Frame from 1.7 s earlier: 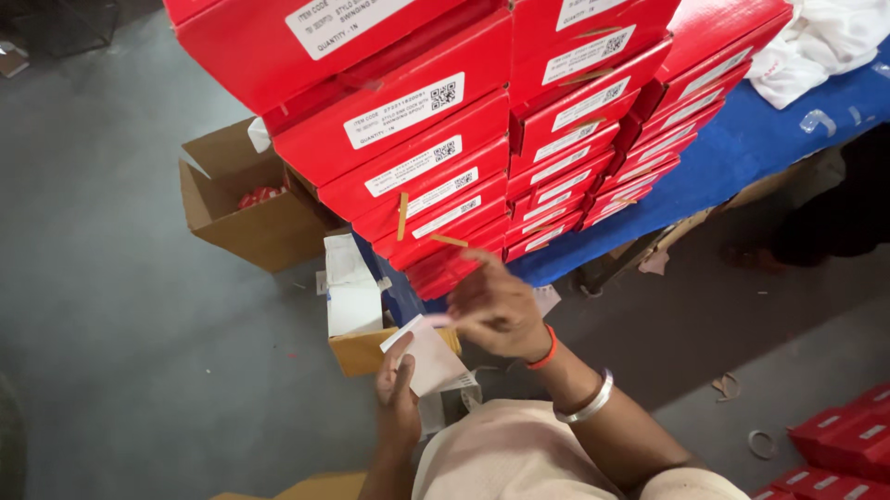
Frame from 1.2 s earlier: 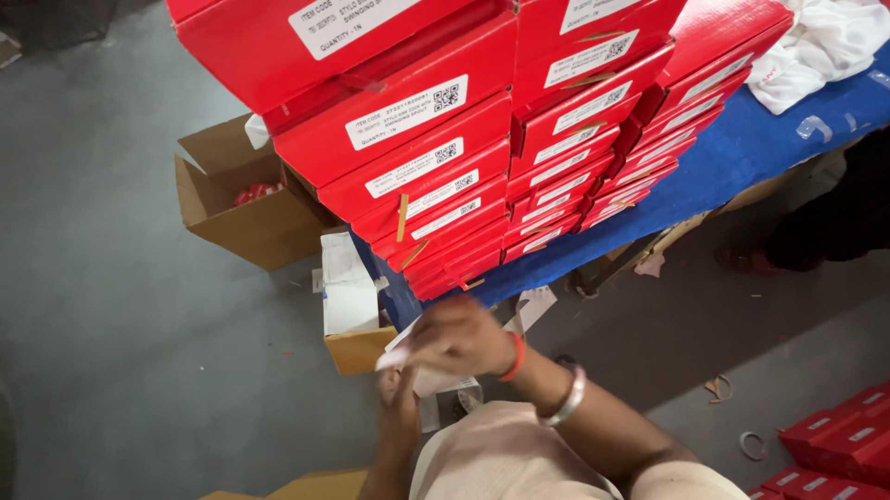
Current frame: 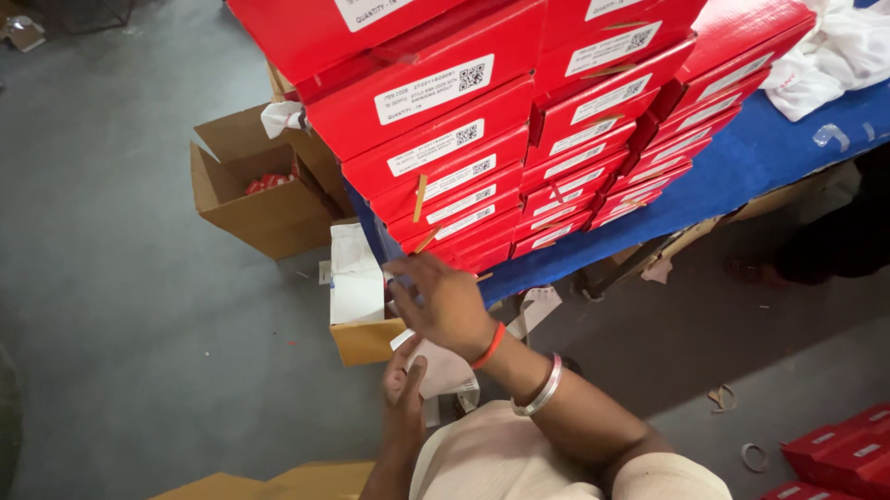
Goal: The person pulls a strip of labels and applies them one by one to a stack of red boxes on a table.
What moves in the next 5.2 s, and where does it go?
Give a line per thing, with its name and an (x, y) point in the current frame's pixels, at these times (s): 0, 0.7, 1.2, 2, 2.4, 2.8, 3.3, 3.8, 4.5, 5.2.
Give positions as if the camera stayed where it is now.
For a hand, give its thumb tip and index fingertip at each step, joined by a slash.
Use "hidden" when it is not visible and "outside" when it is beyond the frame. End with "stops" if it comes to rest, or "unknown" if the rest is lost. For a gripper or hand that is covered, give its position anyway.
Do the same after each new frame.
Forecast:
strip of white labels: (439, 367) (418, 346) (432, 351) (435, 349) (431, 352) (422, 359) (439, 349) (441, 343) (450, 359) (438, 356)
white QR label: hidden hidden (432, 351) (448, 276) (454, 245) (462, 235) stops
white QR label: hidden hidden hidden hidden hidden hidden (442, 355) (446, 346) (451, 362) (466, 279)
left hand: (422, 360)/(422, 335) (372, 334)/(398, 311) (401, 344)/(434, 338) (392, 348)/(410, 326) (391, 352)/(408, 331) (419, 358)/(410, 332) (412, 348)/(435, 339) (414, 345)/(445, 332) (415, 338)/(450, 332) (396, 348)/(417, 329)
right hand: (407, 286)/(402, 270) (442, 371)/(436, 347) (454, 358)/(446, 333) (466, 274)/(475, 267) (476, 237)/(507, 232) (411, 289)/(419, 274) (457, 362)/(450, 332) (460, 359)/(452, 322) (461, 358)/(458, 341) (478, 284)/(477, 272)

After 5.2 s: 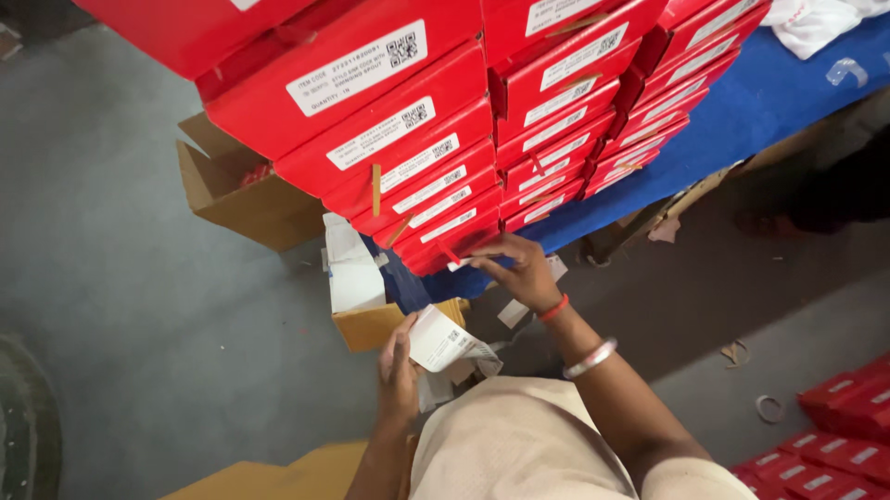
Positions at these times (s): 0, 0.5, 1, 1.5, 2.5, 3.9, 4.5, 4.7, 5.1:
strip of white labels: (441, 340) (441, 344) (447, 347) (438, 327) (433, 331) (427, 327) (437, 322) (441, 328) (432, 330)
white QR label: (463, 262) (455, 248) (461, 225) stops
white QR label: hidden hidden hidden (442, 335) (463, 279) (464, 234) stops
white QR label: hidden hidden hidden hidden hidden (430, 332) (441, 332) (443, 328) (459, 298)
left hand: (397, 336)/(419, 314) (402, 341)/(421, 318) (407, 341)/(423, 322) (420, 324)/(426, 312) (389, 326)/(411, 312) (403, 325)/(416, 315) (408, 329)/(434, 319) (401, 326)/(429, 310) (390, 330)/(410, 313)
right hand: (478, 265)/(475, 252) (454, 251)/(461, 245) (462, 245)/(465, 241) (460, 347)/(444, 309) (473, 280)/(468, 266) (441, 351)/(429, 314) (452, 335)/(446, 318) (457, 329)/(450, 315) (461, 306)/(464, 294)

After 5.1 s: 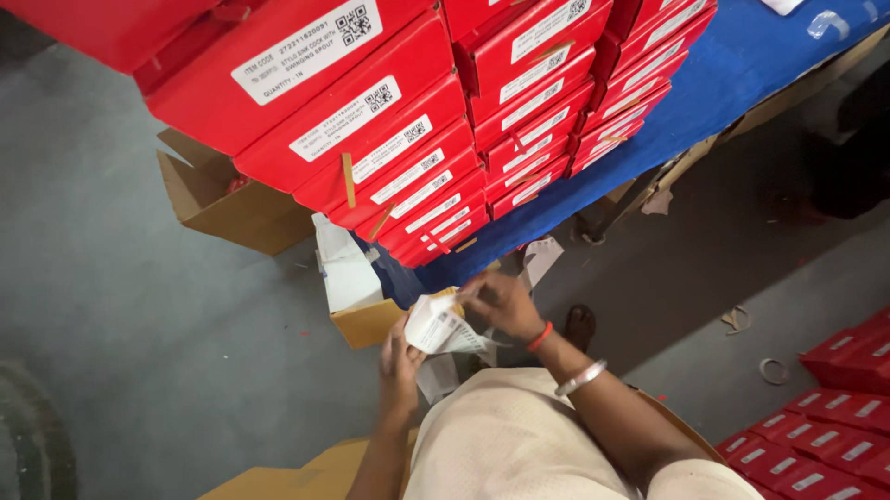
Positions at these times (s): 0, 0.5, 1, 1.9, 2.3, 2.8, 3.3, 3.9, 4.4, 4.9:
strip of white labels: (435, 325) (429, 332) (431, 331) (447, 316) (455, 318) (455, 316) (453, 323) (435, 330) (433, 333) (428, 334)
white QR label: (456, 294) (464, 252) (475, 228) stops
white QR label: hidden hidden hidden (455, 328) (463, 324) (458, 326) (453, 329) (467, 259) (469, 253) (460, 242)
left hand: (392, 328)/(412, 309) (391, 339)/(405, 323) (392, 335)/(406, 318) (435, 327)/(444, 320) (437, 332)/(450, 320) (432, 331)/(444, 310) (419, 323)/(441, 305) (397, 336)/(413, 318) (399, 336)/(412, 320) (394, 341)/(405, 324)
right hand: (463, 299)/(465, 286) (458, 258)/(461, 252) (467, 241)/(473, 239) (457, 338)/(444, 291) (469, 330)/(459, 315) (466, 328)/(463, 303) (471, 322)/(463, 309) (479, 261)/(478, 243) (463, 254)/(471, 250) (495, 221)/(507, 226)

